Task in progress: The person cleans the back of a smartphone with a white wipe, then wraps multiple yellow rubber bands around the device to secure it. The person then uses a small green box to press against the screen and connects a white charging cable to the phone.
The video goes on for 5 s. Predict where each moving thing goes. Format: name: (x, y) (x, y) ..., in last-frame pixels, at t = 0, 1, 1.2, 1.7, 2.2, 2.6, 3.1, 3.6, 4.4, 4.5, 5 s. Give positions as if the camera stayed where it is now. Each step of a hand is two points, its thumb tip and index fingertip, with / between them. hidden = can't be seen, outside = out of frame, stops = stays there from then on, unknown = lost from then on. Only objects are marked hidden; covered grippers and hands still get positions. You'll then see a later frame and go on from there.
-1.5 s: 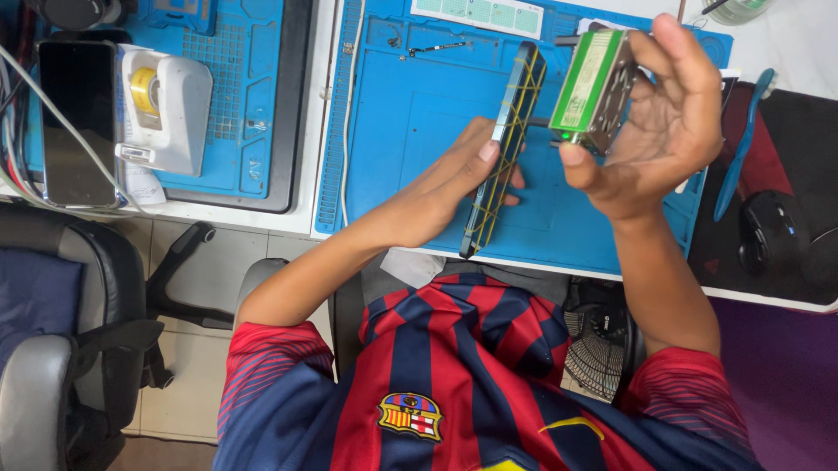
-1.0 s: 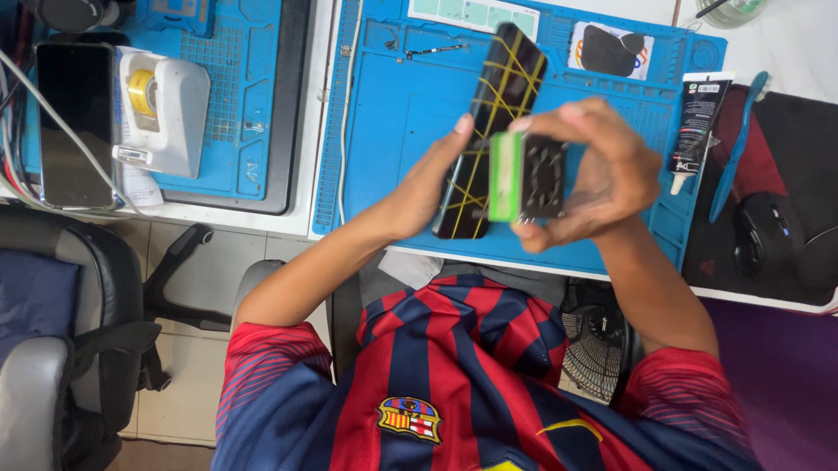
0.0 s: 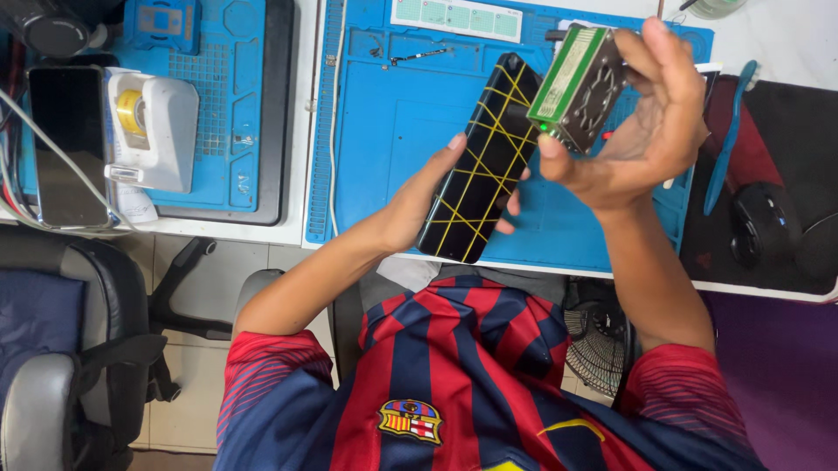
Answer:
black smartphone with yellow rubber bands: (482, 160) (484, 131) (490, 181) (475, 134) (475, 134) (494, 168) (478, 165) (454, 123) (433, 147) (433, 148) (478, 200)
small green box with black fan: (577, 88) (492, 192) (570, 109) (507, 183) (498, 190) (588, 87) (538, 108) (562, 91) (456, 138) (449, 141) (407, 160)
left hand: (458, 130)/(524, 167) (456, 123)/(504, 149) (476, 150)/(521, 190) (445, 116)/(501, 132) (448, 114)/(502, 129) (477, 138)/(523, 181) (465, 125)/(522, 157) (407, 90)/(493, 98) (368, 132)/(465, 122) (372, 138)/(469, 128) (419, 163)/(515, 177)
right hand: (527, 160)/(638, 39) (472, 240)/(537, 133) (521, 171)/(632, 60) (485, 230)/(558, 123) (481, 230)/(552, 124) (541, 157)/(663, 39) (506, 164)/(611, 52) (537, 134)/(637, 18) (497, 134)/(496, 109) (509, 135)/(513, 117) (549, 164)/(548, 115)

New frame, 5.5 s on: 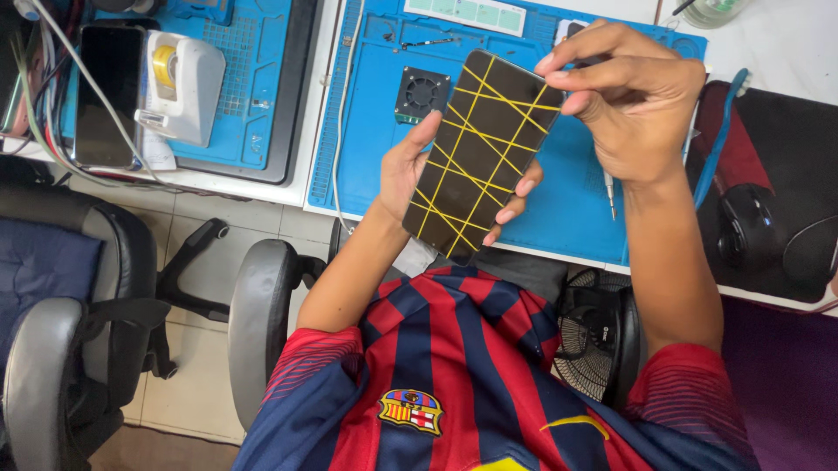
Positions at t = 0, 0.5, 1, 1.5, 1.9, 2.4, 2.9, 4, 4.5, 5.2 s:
black smartphone with yellow rubber bands: (484, 154) (475, 201) (531, 168) (525, 177) (517, 179) (507, 178) stops
small green box with black fan: (422, 96) (422, 96) (422, 96) (422, 96) (422, 96) (422, 96) (422, 96) (475, 99) (478, 97) (503, 49)
white charging cable: (94, 86) (94, 86) (136, 121) (169, 149) (300, 177) (391, 157) (478, 135) (529, 41) (376, 54) (373, 47)
left hand: (434, 105)/(532, 136) (461, 149)/(513, 180) (159, 159)/(131, 154) (202, 186)/(202, 187) (266, 145)/(291, 125) unknown
right hand: (555, 98)/(556, 82) (511, 141)/(495, 113) (567, 121)/(556, 110) (554, 127)/(550, 119) (547, 132)/(545, 121) (424, 306)/(407, 293) (529, 265)/(524, 270) (526, 102)/(532, 94) (519, 106)/(529, 102) (512, 139)/(533, 57)

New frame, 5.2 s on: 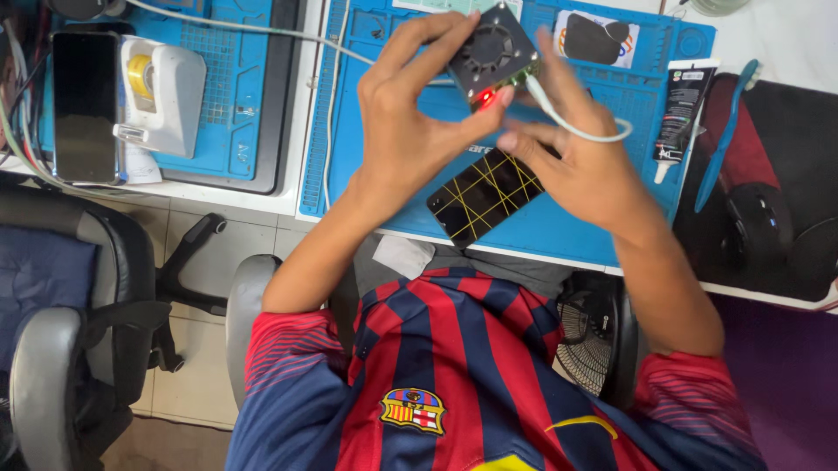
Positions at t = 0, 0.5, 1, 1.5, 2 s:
black smartphone with yellow rubber bands: (491, 191) (491, 191) (491, 191) (507, 184) (499, 179)
small green box with black fan: (492, 55) (507, 49) (587, 31) (578, 59) (622, 33)
white charging cable: (351, 54) (350, 72) (379, 61) (546, 7) (447, 54)
left hand: (502, 93)/(473, 17) (523, 94)/outside (505, 212)/(452, 107) (489, 224)/(473, 158) (473, 189)/(469, 171)
right hand: (504, 148)/(526, 58) (538, 111)/(562, 10) (581, 85)/(617, 13) (572, 112)/(597, 22) (653, 32)/(646, 2)

